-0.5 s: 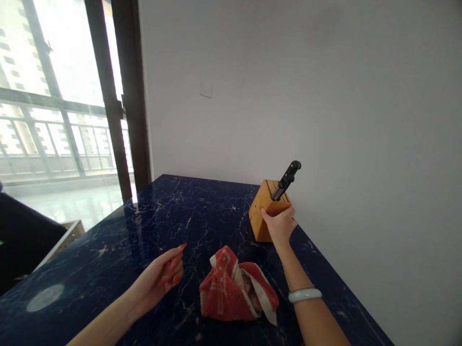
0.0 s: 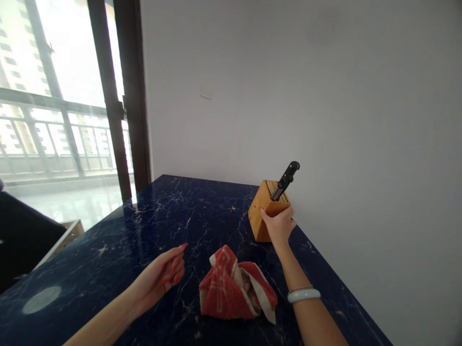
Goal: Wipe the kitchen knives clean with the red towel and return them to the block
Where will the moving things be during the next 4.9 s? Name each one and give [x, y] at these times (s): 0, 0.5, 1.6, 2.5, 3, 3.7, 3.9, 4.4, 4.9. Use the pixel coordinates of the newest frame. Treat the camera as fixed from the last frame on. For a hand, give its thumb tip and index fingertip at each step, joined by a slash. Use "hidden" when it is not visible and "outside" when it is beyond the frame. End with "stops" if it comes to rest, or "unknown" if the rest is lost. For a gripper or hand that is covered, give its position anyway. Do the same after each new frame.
wooden knife block with knives: [267, 210] [267, 213] [269, 212] [268, 220] stops
red and white patterned towel: [235, 287] [235, 287] [235, 287] [235, 287] [232, 286] [234, 240] [232, 235] [232, 228] [230, 224]
left hand: [184, 247]/[172, 270] [180, 245]/[169, 264] [179, 244]/[169, 261] [184, 241]/[188, 253] [205, 251]/[208, 249] [212, 219]/[217, 211] [210, 210]/[216, 206] [213, 210]/[217, 205] [199, 188]/[201, 188]
right hand: [263, 209]/[286, 205] [262, 210]/[287, 205] [264, 208]/[288, 204] [265, 255]/[265, 255] [260, 263]/[260, 267] [241, 190]/[236, 191] [239, 182]/[233, 182] [242, 172]/[237, 172] [249, 171]/[246, 171]

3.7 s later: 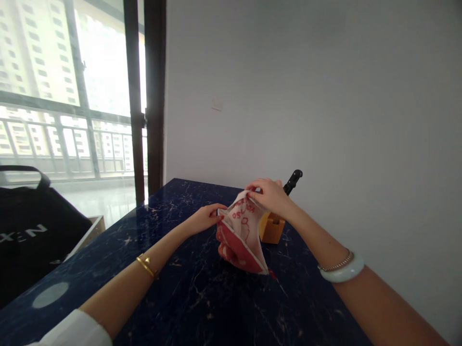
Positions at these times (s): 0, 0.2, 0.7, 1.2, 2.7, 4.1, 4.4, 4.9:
red and white patterned towel: [243, 235] [241, 231] [242, 223] [240, 220] [210, 255] [210, 267] stops
left hand: [224, 217]/[227, 210] [223, 209]/[227, 206] [226, 208]/[228, 204] [215, 189]/[215, 189] [176, 255]/[182, 257] [172, 311]/[170, 304] [171, 309]/[173, 304] [170, 302]/[173, 298]
right hand: [250, 192]/[246, 193] [248, 185]/[243, 185] [252, 177]/[247, 177] [257, 176]/[254, 176] [239, 258]/[237, 252] [253, 251]/[246, 250] [267, 317]/[259, 291] [261, 305]/[256, 298]

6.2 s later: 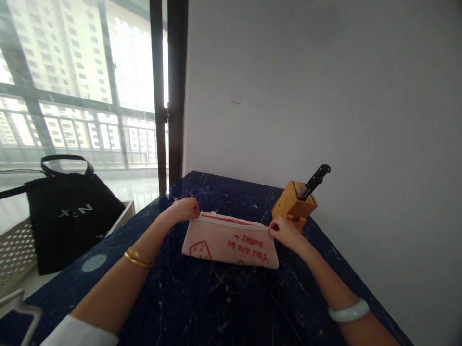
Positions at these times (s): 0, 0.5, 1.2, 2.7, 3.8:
red and white patterned towel: [230, 241] [231, 230] [230, 232] [212, 227] [294, 258]
left hand: [197, 215]/[197, 217] [208, 204]/[206, 200] [195, 212]/[196, 210] [194, 218]/[189, 228] [202, 222]/[193, 232]
right hand: [272, 229]/[269, 231] [260, 218]/[263, 219] [272, 247]/[275, 257] [231, 225]/[234, 233] [291, 231]/[291, 236]

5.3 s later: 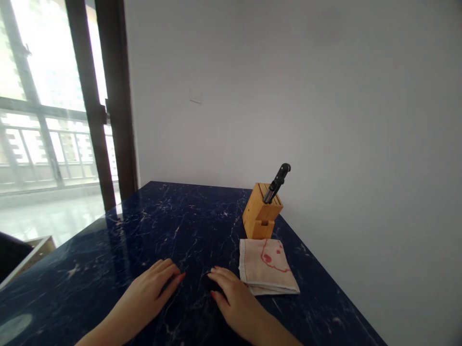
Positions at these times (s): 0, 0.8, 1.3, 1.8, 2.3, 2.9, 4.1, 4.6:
left hand: [183, 279]/[182, 280] [184, 292]/[194, 267] [184, 296]/[193, 268] stops
right hand: [216, 294]/[207, 275] [213, 293]/[213, 269] [210, 302]/[212, 271] [207, 307]/[213, 271] [206, 308]/[213, 272] unknown

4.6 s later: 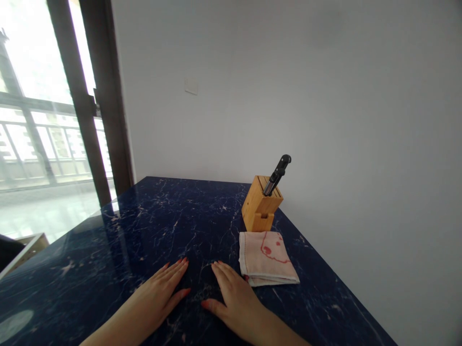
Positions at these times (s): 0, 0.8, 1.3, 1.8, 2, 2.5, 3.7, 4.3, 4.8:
wooden knife block with knives: [261, 204] [261, 204] [261, 204] [261, 204] [260, 205] [259, 204] [178, 210] [177, 210] [165, 216]
left hand: [184, 292]/[193, 265] [184, 292]/[192, 264] [183, 291]/[192, 264] [183, 292]/[191, 264] [182, 294]/[191, 265] [183, 296]/[190, 264] [180, 296]/[189, 264] [159, 261]/[163, 232] [152, 256]/[152, 225]
right hand: [205, 305]/[213, 265] [205, 304]/[213, 265] [214, 280]/[212, 264] [274, 214]/[293, 204] [261, 211]/[278, 199] [253, 212]/[273, 208] [169, 217]/[195, 205] [178, 235]/[189, 213] [162, 234]/[174, 213]

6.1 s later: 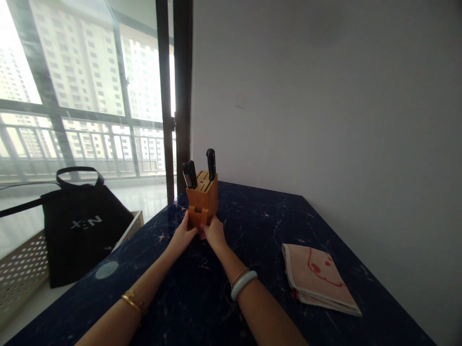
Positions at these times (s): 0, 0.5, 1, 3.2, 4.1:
red and white patterned towel: [319, 278] [319, 278] [317, 274] hidden [185, 255]
right hand: [201, 225]/[205, 216] [236, 243]/[237, 236] [291, 273]/[294, 272] unknown

